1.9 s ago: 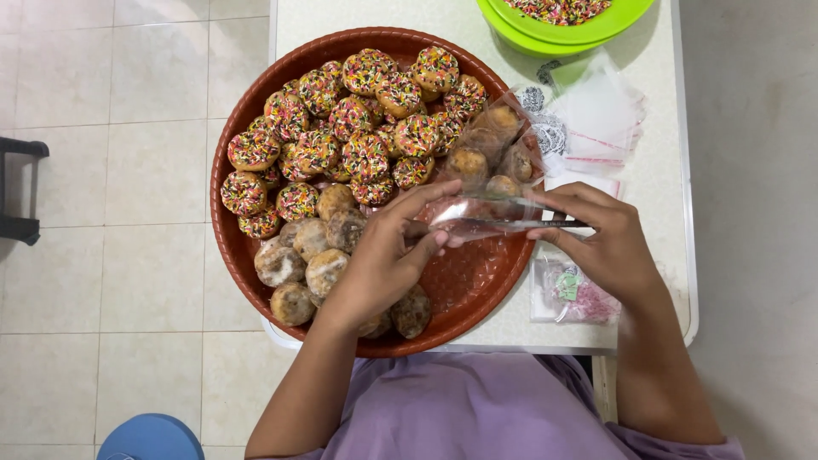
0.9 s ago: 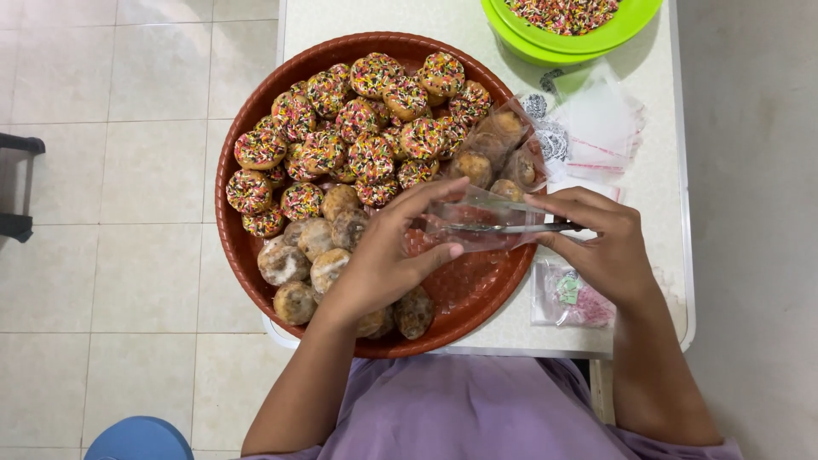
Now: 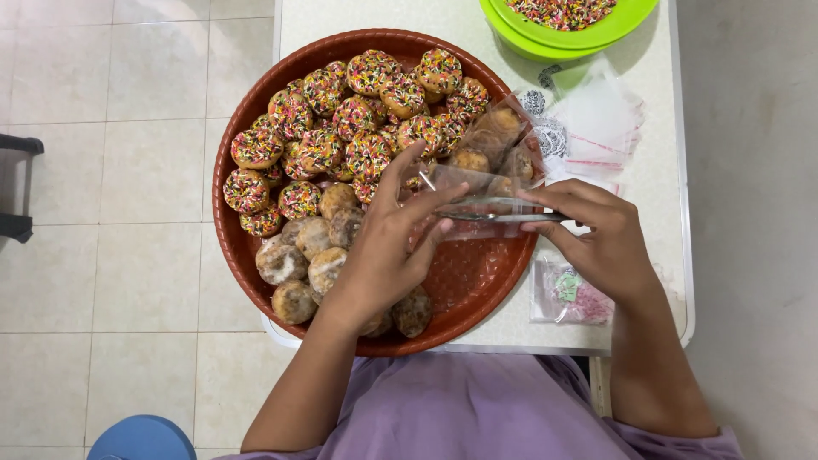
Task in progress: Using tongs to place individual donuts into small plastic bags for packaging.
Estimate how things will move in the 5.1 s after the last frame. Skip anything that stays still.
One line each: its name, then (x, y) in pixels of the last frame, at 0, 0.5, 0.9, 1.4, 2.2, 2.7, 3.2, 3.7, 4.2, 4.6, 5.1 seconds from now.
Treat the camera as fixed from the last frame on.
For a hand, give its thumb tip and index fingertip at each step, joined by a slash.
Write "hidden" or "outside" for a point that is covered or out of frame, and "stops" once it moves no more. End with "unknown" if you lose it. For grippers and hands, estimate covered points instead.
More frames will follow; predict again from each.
metal tongs: (509, 215) (509, 211) (509, 211) (485, 245) (408, 213) (413, 208) (484, 217) (497, 217) (486, 208) (522, 196) (540, 206)
small clear plastic bag: (470, 202) (473, 214) (457, 209) (313, 200) (288, 199) (291, 199) (299, 197) (328, 204) (366, 206) (398, 206) (420, 204)
sugar-glazed mini donut: (345, 227) (345, 227) (345, 227) (345, 227) (345, 227) (355, 221) (433, 210) (434, 212) (432, 211) (459, 189) (470, 202)
left hand: (445, 223)/(466, 189) (459, 226)/(465, 200) (434, 212)/(443, 195) (288, 196)/(290, 186) (254, 206)/(255, 194) (259, 202)/(260, 193) (273, 201)/(273, 192) (302, 205)/(301, 194) (339, 208)/(339, 194) (365, 204)/(372, 187) (397, 202)/(405, 180)
right hand: (530, 221)/(521, 191) (527, 214)/(519, 192) (530, 222)/(526, 192) (497, 264)/(489, 217) (427, 224)/(413, 186) (435, 217)/(423, 182) (507, 245)/(504, 201) (518, 239)/(518, 192) (506, 224)/(500, 191) (550, 214)/(539, 171) (565, 229)/(563, 184)

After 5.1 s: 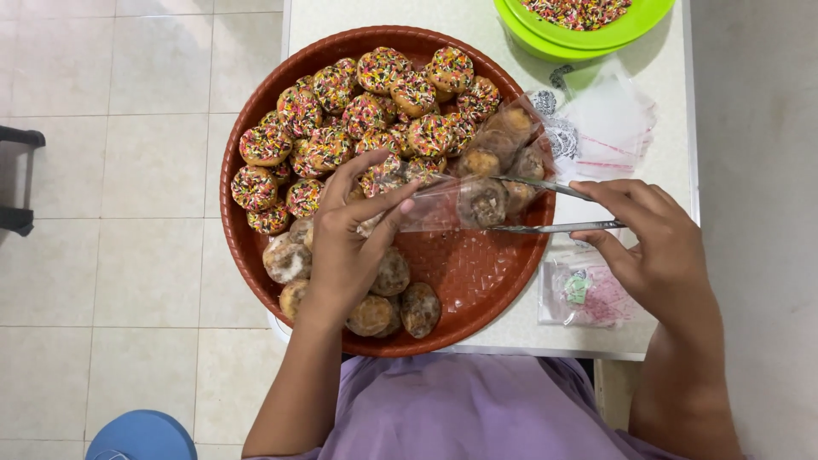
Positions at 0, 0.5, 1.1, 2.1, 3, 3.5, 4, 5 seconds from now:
metal tongs: (552, 208) (543, 209) (535, 211) (531, 213) (546, 213) (543, 214) (532, 217) (543, 202)
small clear plastic bag: (432, 204) (437, 201) (443, 199) (448, 207) (443, 206) (442, 206) (449, 209) (442, 210)
sugar-glazed mini donut: (482, 203) (474, 207) (467, 209) (463, 206) (449, 204) (441, 204) (427, 202) (418, 206)
left hand: (409, 202)/(417, 180) (421, 205)/(429, 186) (413, 202)/(433, 194) (456, 217)/(423, 139) (443, 206)/(413, 141) (445, 212)/(415, 144) (459, 219)/(428, 146) (447, 213)/(416, 154)
right hand: (576, 231)/(576, 186) (568, 226)/(568, 186) (569, 224)/(561, 186) (568, 229)/(558, 192) (570, 235)/(575, 186) (569, 228)/(564, 198) (562, 228)/(552, 197) (550, 222)/(560, 181)

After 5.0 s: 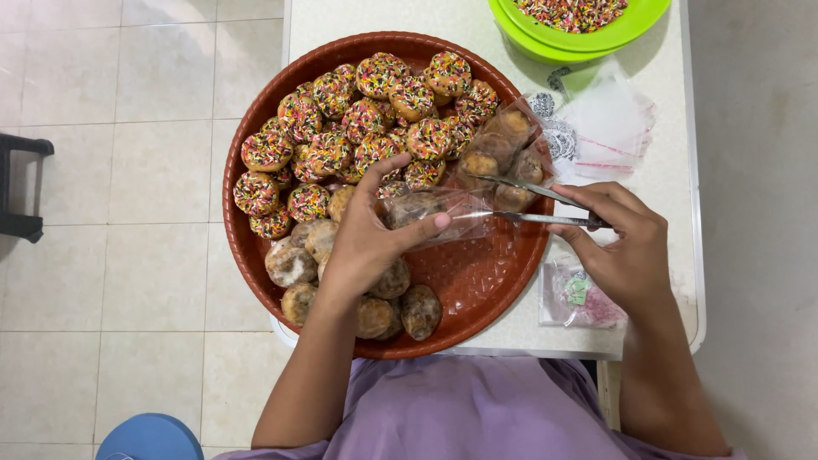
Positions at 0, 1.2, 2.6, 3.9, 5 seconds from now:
metal tongs: (539, 206) (518, 243) (490, 233) (508, 229) (518, 227)
small clear plastic bag: (438, 215) (377, 205) (360, 213) (366, 217) (369, 218)
sugar-glazed mini donut: (415, 211) (375, 208) (367, 212) (372, 215) (375, 215)
left hand: (443, 218)/(412, 160) (405, 222)/(365, 157) (387, 229)/(356, 172) (392, 233)/(367, 180) (395, 235)/(372, 181)
right hand: (547, 226)/(556, 185) (537, 252)/(530, 232) (518, 236)/(496, 219) (527, 234)/(518, 218) (549, 234)/(540, 218)

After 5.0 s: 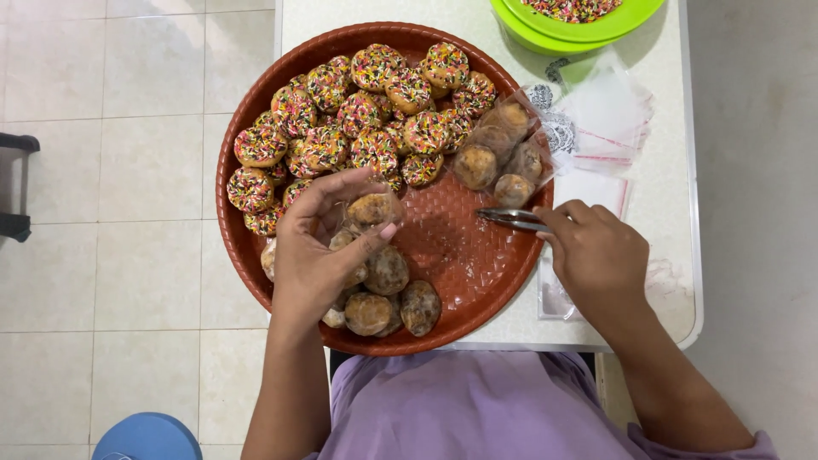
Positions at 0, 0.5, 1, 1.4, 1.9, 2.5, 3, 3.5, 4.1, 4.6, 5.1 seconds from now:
metal tongs: (516, 220) (526, 229) (512, 240) (501, 232) (500, 255) (501, 227) (517, 250) (543, 230) (535, 234) (537, 239) (496, 231)
small clear plastic bag: (367, 212) (369, 214) (370, 216) (369, 214) (368, 214) (370, 212) (375, 212) (412, 204) (466, 179) (474, 177) (473, 185)
sugar-glazed mini donut: (373, 210) (377, 211) (377, 213) (376, 212) (374, 212) (376, 210) (382, 208) (414, 203) (460, 178) (465, 184) (470, 191)
left hand: (394, 229)/(370, 174) (397, 231)/(372, 174) (396, 231)/(372, 178) (396, 228)/(371, 175) (394, 230)/(369, 176) (396, 230)/(369, 176) (398, 228)/(376, 176) (433, 225)/(428, 190) (463, 203)/(465, 179) (471, 195)/(470, 183) (479, 184)/(480, 179)
right hand: (548, 227)/(539, 211) (557, 234)/(546, 227) (532, 242)/(521, 225) (522, 237)/(505, 220) (522, 258)/(502, 242) (528, 230)/(511, 212) (538, 252)/(521, 238) (565, 242)/(553, 214) (553, 254)/(549, 221) (558, 255)/(553, 225) (513, 250)/(509, 220)

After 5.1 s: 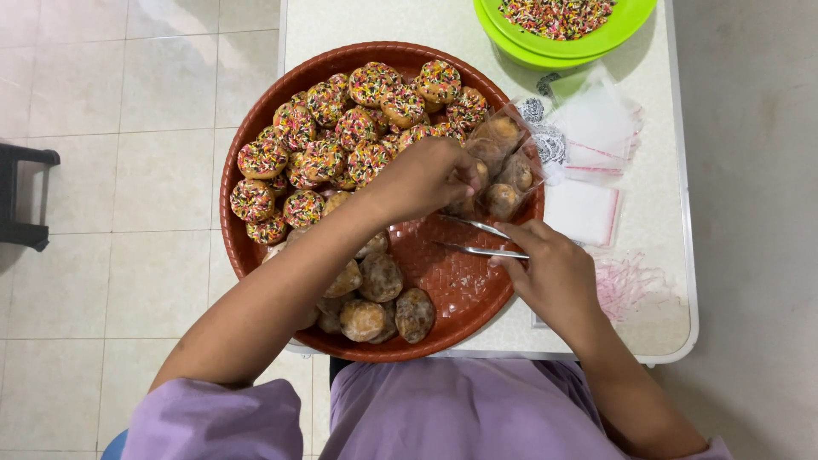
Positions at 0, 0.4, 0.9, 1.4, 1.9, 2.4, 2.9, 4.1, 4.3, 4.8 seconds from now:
metal tongs: (488, 239) (492, 235) (513, 250) (563, 225) (612, 128) (598, 122) (626, 118) (530, 170) (539, 174) (550, 201)
small clear plastic bag: (465, 194) (469, 193) (469, 197) (442, 191) stops
sugar-glazed mini donut: (463, 201) (467, 200) (465, 201) (443, 193) stops
small clear plastic bag: hidden hidden hidden hidden (591, 122) (591, 122) (583, 125) (461, 240) (457, 230) (451, 227)
left hand: (471, 194)/(472, 189) (475, 196)/(478, 192) (467, 195)/(478, 179) (385, 214)/(385, 180) (276, 237)/(275, 224) (275, 236)/(275, 224) (322, 234)/(325, 224) (456, 235)/(454, 219) (451, 237)/(445, 208) (449, 241)/(438, 208)
right hand: (504, 257)/(500, 228) (511, 253)/(508, 223) (529, 270)/(523, 235) (577, 242)/(576, 228) (619, 159)/(632, 152) (581, 149)/(602, 150) (610, 135)/(653, 171) (536, 196)/(519, 195) (569, 180)/(527, 195) (574, 216)/(562, 205)

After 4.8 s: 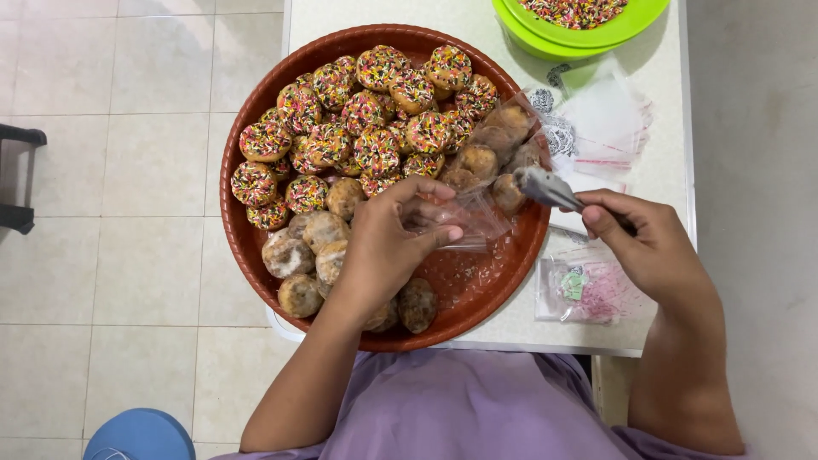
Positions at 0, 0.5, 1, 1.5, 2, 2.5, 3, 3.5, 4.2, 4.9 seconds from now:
metal tongs: (562, 197) (534, 222) (518, 228) (525, 214) (533, 215) (519, 220) (522, 219) (524, 226) (532, 227) (529, 215)
small clear plastic bag: (467, 220) (471, 220) (482, 225) (496, 218) (495, 214) (480, 215) (484, 221) (487, 213) (493, 217) (491, 221)
left hand: (461, 234)/(453, 201) (465, 236)/(462, 198) (470, 234)/(481, 207) (462, 228)/(490, 216) (477, 226)/(492, 198) (472, 221)/(439, 171) (460, 216)/(450, 199) (453, 225)/(466, 174) (456, 240)/(470, 175) (460, 243)/(469, 178)
right hand: (586, 213)/(573, 201) (556, 230)/(544, 224) (540, 235)/(532, 224) (526, 230)/(523, 202) (528, 235)/(543, 187) (524, 238)/(547, 202) (532, 236)/(551, 205) (539, 245)/(547, 216) (538, 247)/(546, 211) (531, 237)/(547, 207)

